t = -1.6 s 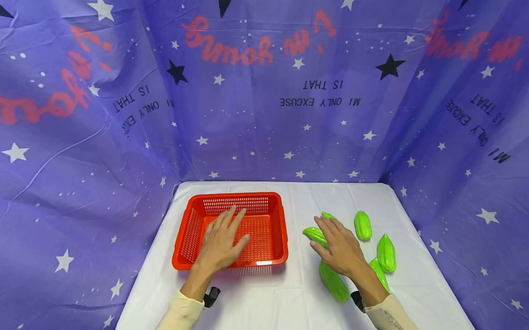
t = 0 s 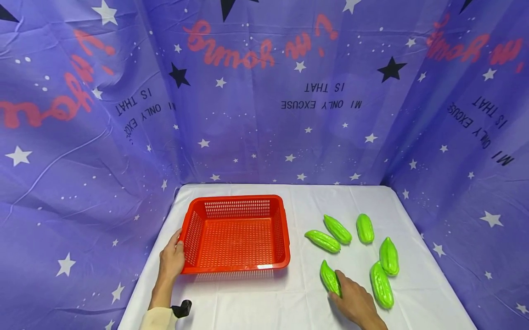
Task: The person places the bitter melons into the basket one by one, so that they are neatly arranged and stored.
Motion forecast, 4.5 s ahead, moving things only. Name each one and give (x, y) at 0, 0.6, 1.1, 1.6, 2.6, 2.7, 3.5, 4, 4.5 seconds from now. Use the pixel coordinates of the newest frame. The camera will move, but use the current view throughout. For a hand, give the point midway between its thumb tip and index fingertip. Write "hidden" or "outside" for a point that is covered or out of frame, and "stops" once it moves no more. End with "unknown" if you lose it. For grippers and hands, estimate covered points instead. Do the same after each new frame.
green bitter melon: (333, 282) (332, 281) (332, 278) (321, 242) (261, 215) (255, 215) (219, 226) (213, 230) (210, 230)
right hand: (333, 286) (333, 285) (332, 279) (321, 243) (258, 215) (252, 215) (217, 230) (211, 233) (207, 234)

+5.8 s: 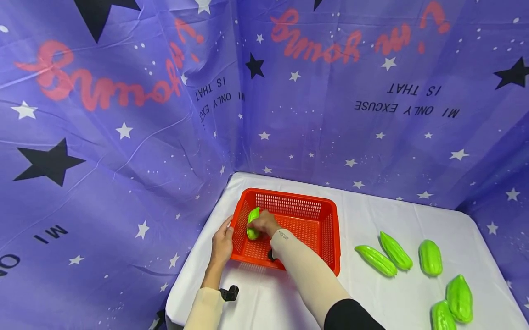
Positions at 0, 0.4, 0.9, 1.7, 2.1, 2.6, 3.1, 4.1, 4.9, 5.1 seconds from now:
right hand: (251, 225) (253, 222) (266, 206) (324, 206) (367, 215) (385, 239) (381, 252) (376, 259) (378, 256) (377, 251)

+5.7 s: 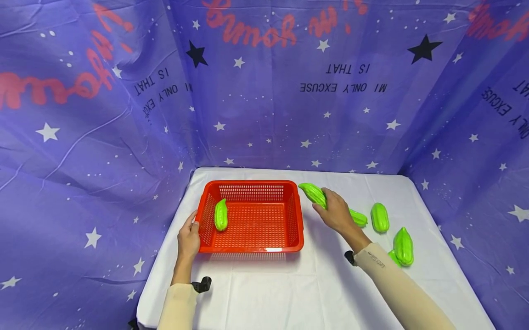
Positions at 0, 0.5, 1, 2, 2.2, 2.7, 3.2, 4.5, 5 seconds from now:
green bitter melon: (315, 195) (278, 186) (251, 193) (236, 212) (235, 213) (231, 214) (232, 214) (238, 214) (238, 214)
right hand: (317, 196) (280, 187) (252, 196) (233, 216) (232, 217) (228, 220) (229, 220) (337, 193) (353, 213)

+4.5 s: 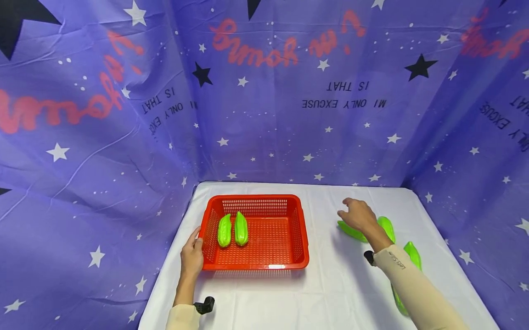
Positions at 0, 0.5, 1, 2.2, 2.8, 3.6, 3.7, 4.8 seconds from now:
green bitter melon: (354, 231) (354, 230) (354, 228) (353, 227) (322, 205) (259, 216) (257, 217) (257, 227)
right hand: (341, 207) (357, 227) (358, 232) (357, 232) (321, 208) (259, 225) (258, 226) (255, 233)

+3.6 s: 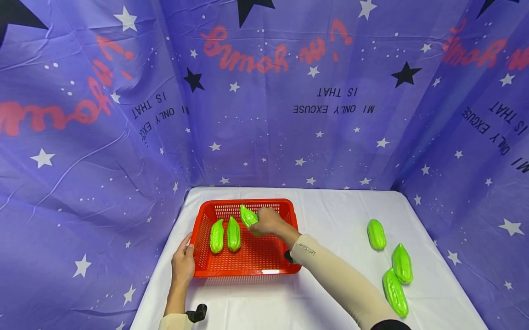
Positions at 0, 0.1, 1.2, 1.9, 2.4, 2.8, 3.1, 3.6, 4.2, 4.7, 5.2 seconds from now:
green bitter melon: (251, 221) (250, 222) (250, 232) (246, 232) stops
right hand: (251, 230) (250, 231) (248, 238) (244, 239) (240, 239) (240, 239) (246, 235) (264, 216) (326, 211) (372, 222) (378, 234)

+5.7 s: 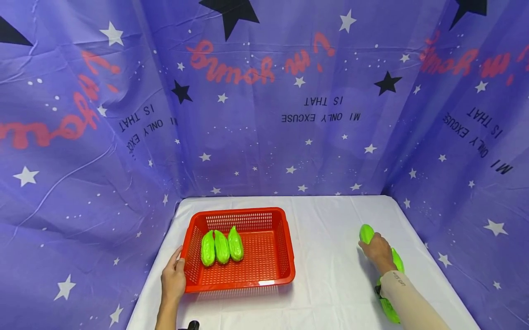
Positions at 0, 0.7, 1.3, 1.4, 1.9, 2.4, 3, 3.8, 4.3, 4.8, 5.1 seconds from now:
green bitter melon: (369, 238) (368, 239) (361, 225) (355, 220) (317, 207) (280, 212) (252, 233) (248, 238) stops
right hand: (369, 242) (373, 244) (364, 229) (358, 225) (320, 211) (282, 215) (253, 238) (249, 246) (248, 247) (246, 250) (248, 252)

